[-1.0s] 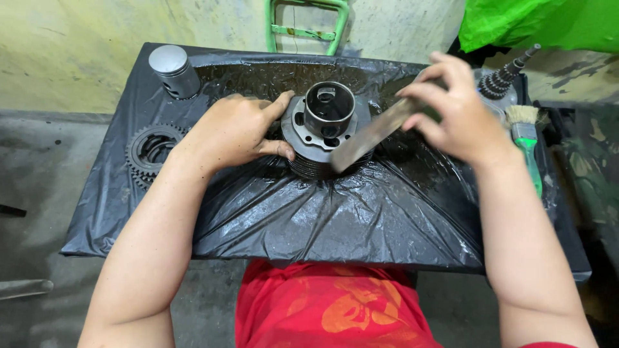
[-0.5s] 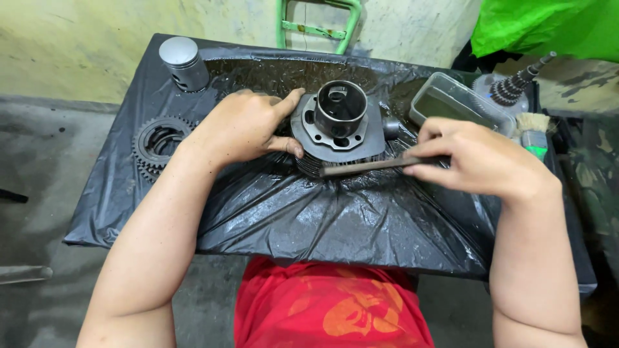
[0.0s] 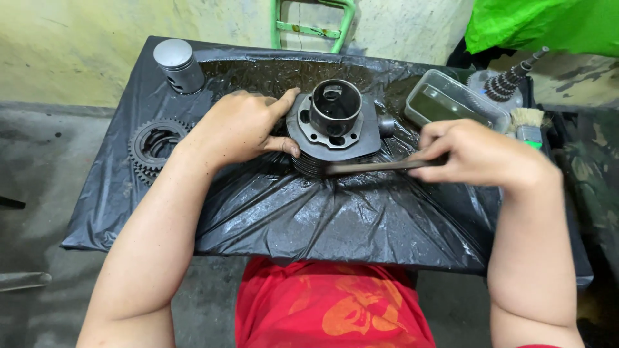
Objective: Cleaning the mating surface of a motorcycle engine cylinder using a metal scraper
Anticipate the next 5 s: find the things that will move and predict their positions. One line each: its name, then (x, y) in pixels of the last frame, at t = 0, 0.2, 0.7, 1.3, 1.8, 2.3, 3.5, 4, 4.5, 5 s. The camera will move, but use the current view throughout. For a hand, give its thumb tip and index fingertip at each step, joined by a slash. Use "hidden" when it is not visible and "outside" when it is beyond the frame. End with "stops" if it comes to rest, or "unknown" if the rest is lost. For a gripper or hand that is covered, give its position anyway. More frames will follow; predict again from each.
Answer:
wooden-handled wire brush: (387, 166) (393, 163) (364, 171) (380, 167) (389, 166) (388, 160) (345, 173) (363, 165) (381, 136) (386, 126)
right hand: (419, 177)/(410, 168) (423, 171)/(415, 155) (392, 182)/(384, 168) (409, 173)/(404, 161) (416, 174)/(416, 160) (410, 165)/(416, 151) (369, 182)/(375, 177) (382, 168)/(392, 138) (393, 147)/(414, 117) (415, 129)/(410, 105)

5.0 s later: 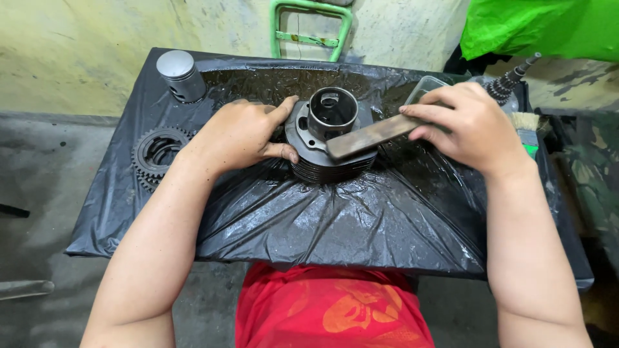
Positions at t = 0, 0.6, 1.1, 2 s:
wooden-handled wire brush: (382, 131) (371, 136) (359, 144) (354, 157)
right hand: (410, 133)/(405, 110) (393, 133)/(380, 114) (399, 131)/(368, 119) (387, 126)/(365, 118)

